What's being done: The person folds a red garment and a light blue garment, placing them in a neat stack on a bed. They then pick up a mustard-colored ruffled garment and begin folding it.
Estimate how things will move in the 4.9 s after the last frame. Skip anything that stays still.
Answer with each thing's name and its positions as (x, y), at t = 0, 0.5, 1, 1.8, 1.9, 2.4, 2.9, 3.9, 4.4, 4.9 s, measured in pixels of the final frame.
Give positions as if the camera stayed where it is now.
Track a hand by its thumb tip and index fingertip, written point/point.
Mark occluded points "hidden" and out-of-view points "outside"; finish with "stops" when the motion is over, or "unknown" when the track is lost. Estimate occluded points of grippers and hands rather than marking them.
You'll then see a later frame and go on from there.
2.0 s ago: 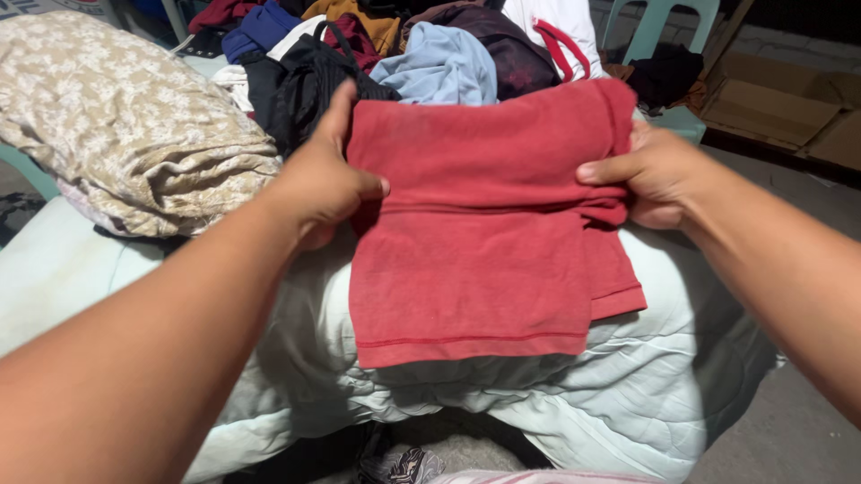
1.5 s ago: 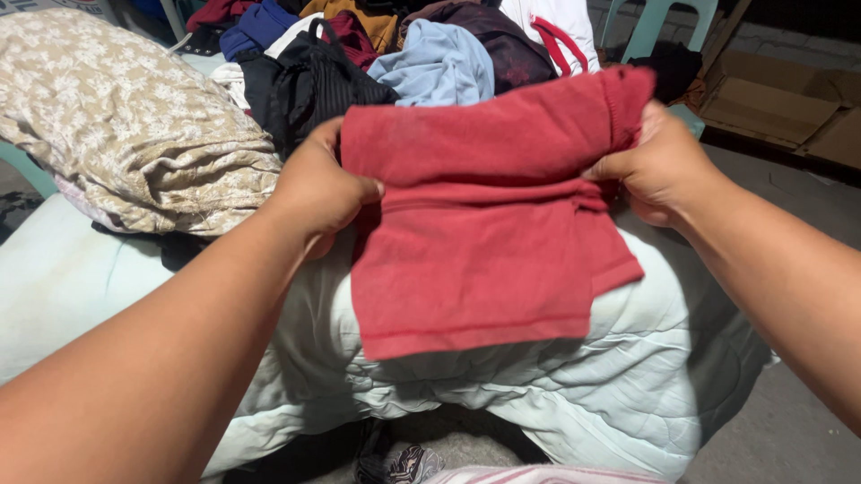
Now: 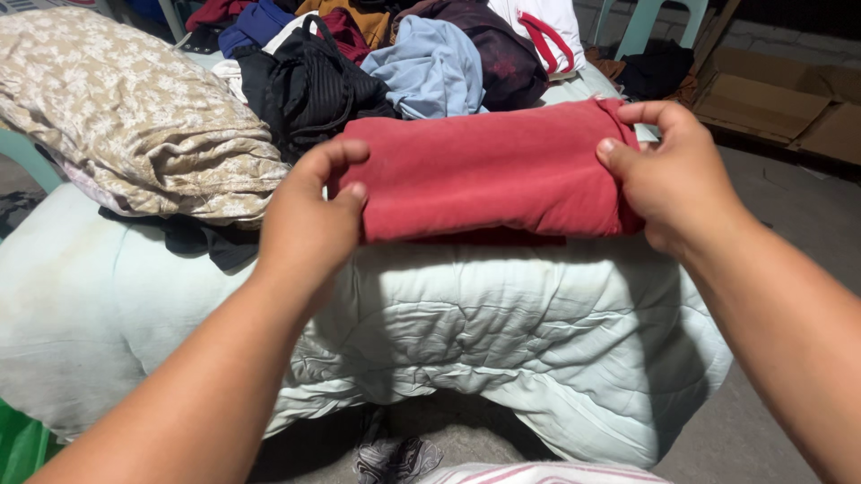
red garment: (487, 175) (469, 211) (478, 216) (478, 197) (479, 192) (484, 220) (481, 230) (611, 252) stops
light blue shirt: (430, 73) (430, 73) (430, 73) (430, 73) (430, 73) (430, 73) (430, 73) (466, 116) (494, 171) (601, 127)
left hand: (368, 185)/(366, 149) (368, 162)/(345, 191) (381, 211)/(389, 216) (401, 181)/(360, 151) (401, 166)/(360, 123) (387, 197)/(354, 165) (465, 226)/(453, 182) (390, 94)/(345, 113) (502, 198)/(522, 181) (447, 167)/(451, 148)
right hand: (599, 145)/(617, 118) (553, 191)/(568, 202) (576, 199)/(593, 157) (553, 166)/(543, 156) (566, 159)/(552, 149) (559, 179)/(590, 158) (494, 211)/(500, 168) (595, 83)/(600, 117) (498, 113)/(471, 149) (628, 102)/(569, 102)

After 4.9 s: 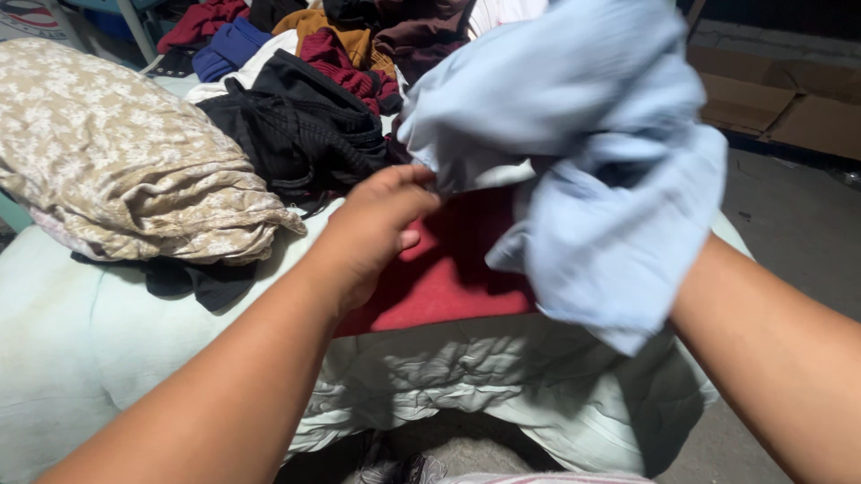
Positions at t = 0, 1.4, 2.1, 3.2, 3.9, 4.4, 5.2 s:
light blue shirt: (592, 161) (501, 311) (472, 263) (424, 279) (440, 298) (492, 255) (467, 261)
left hand: (435, 195)/(437, 173) (454, 281)/(504, 246) (333, 203)/(364, 184) (305, 166)/(352, 192) (344, 148)/(408, 143) (259, 129)/(299, 112) (308, 136)/(328, 148)
right hand: (613, 125)/(554, 125) (570, 165)/(534, 182) (621, 84)/(602, 78) (520, 234)/(541, 240) (535, 250)/(466, 273) (637, 115)/(599, 88) (639, 149)/(643, 148)

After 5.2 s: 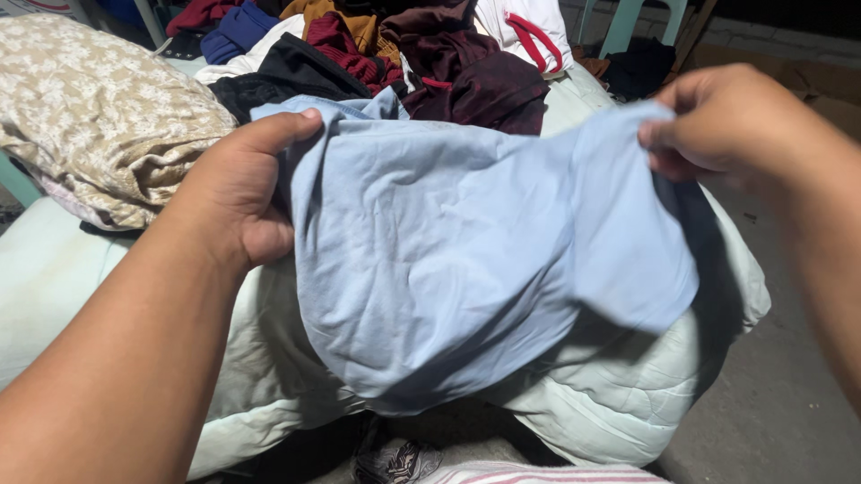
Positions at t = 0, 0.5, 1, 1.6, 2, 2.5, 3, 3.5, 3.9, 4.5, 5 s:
light blue shirt: (471, 242) (465, 215) (458, 244) (457, 240) (451, 230) (473, 252) (462, 237) (455, 198) (443, 197) (411, 253) (370, 196)
left hand: (318, 114)/(337, 127) (269, 88)/(297, 99) (309, 133)/(331, 144) (273, 121)/(299, 127) (234, 95)/(249, 95) (240, 108)/(262, 100) (282, 178)/(285, 172) (514, 203)/(476, 218) (483, 226)/(454, 212) (428, 194)/(415, 152) (350, 170)/(403, 163)
right hand: (644, 135)/(648, 135) (655, 57)/(665, 21) (582, 274)/(645, 309) (616, 253)/(618, 277) (698, 157)/(727, 190) (639, 243)/(685, 210) (697, 154)/(679, 117) (623, 198)/(533, 105) (601, 193)/(499, 123) (452, 168)/(436, 167) (445, 225)/(456, 95)

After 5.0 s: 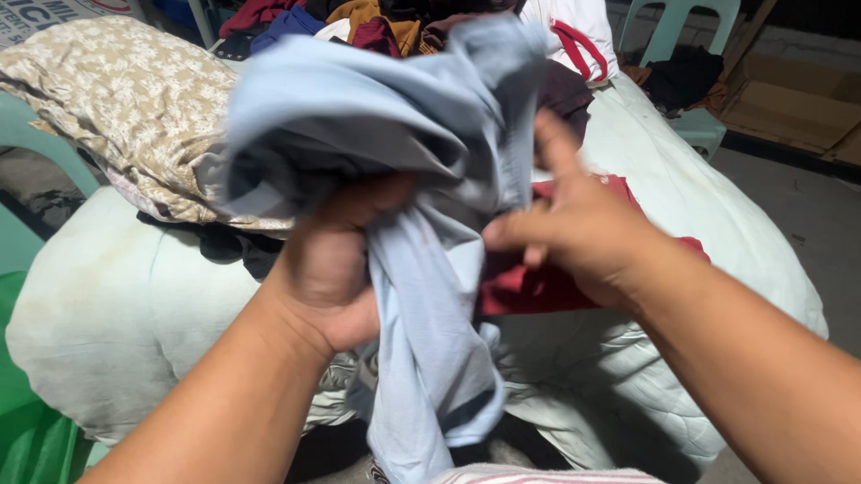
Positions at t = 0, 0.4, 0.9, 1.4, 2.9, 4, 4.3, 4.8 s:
light blue shirt: (417, 202) (389, 207) (444, 234) (440, 251) (461, 252) (471, 242) (473, 233) (497, 235)
left hand: (401, 175)/(451, 171) (249, 111)/(347, 94) (282, 100)/(386, 112) (290, 114)/(347, 139) (197, 90)/(232, 115) (203, 193)/(193, 167) (189, 178)/(179, 167) (203, 150)/(188, 128)
right hand: (485, 234)/(503, 105) (514, 297)/(461, 244) outside (668, 117)/(646, 99) (719, 167)/(693, 161) (819, 166)/(839, 142) outside/(854, 170) outside

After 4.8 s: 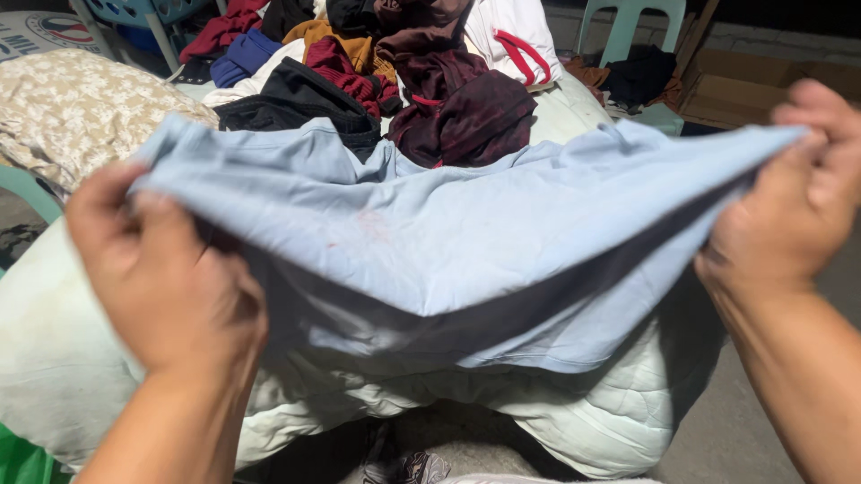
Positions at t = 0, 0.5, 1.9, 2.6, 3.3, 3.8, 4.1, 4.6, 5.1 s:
light blue shirt: (444, 242) (485, 230) (496, 222) (495, 215) (488, 219) (468, 247) (476, 244) (459, 164) (437, 276)
left hand: (151, 186)/(135, 167) (465, 43)/(463, 15) (408, 279)/(408, 261) (391, 208)/(406, 213) (408, 260)/(378, 248) (405, 218)/(377, 226) (413, 238)/(361, 200) (358, 113)/(399, 108) (284, 133)/(333, 142)
right hand: (803, 129)/(787, 117) (504, 61)/(494, 59) (609, 13)/(591, 18) (590, 20)/(574, 38) (580, 39)/(562, 52) (529, 258)/(482, 145) (512, 182)/(507, 170) (529, 56)/(520, 52) (529, 143)/(500, 184)

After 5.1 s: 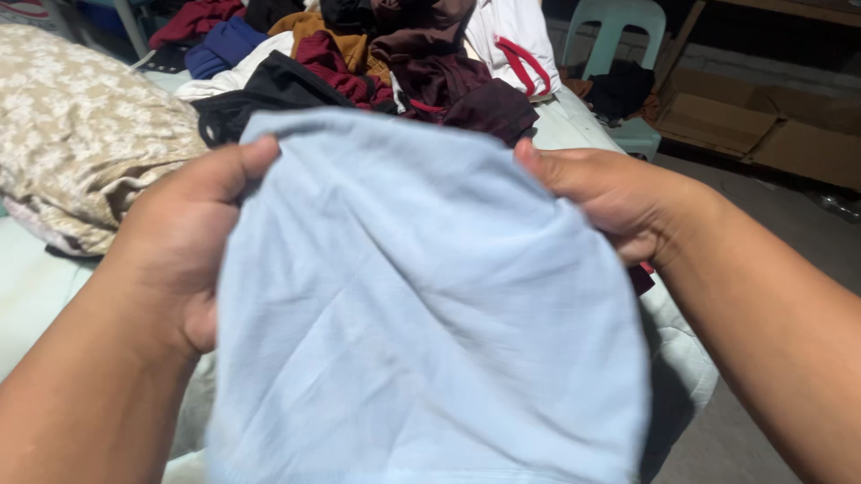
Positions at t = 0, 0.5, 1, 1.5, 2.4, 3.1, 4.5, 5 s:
light blue shirt: (430, 296) (410, 276) (423, 295) (421, 322) (418, 315) (442, 336) (453, 257) (441, 221)
left hand: (274, 139)/(325, 151) (253, 181)/(258, 174) (281, 257)/(282, 219) (217, 297)/(171, 298) (214, 291)/(221, 255) (255, 229)/(272, 192) (352, 225)/(318, 167) (313, 179)/(305, 137)
right hand: (528, 163)/(495, 201) (541, 204)/(494, 183) (531, 214)/(507, 178) (561, 279)/(516, 225) (551, 230)/(585, 200) (616, 282)/(525, 242) (522, 182)/(525, 146) (536, 151)/(514, 116)

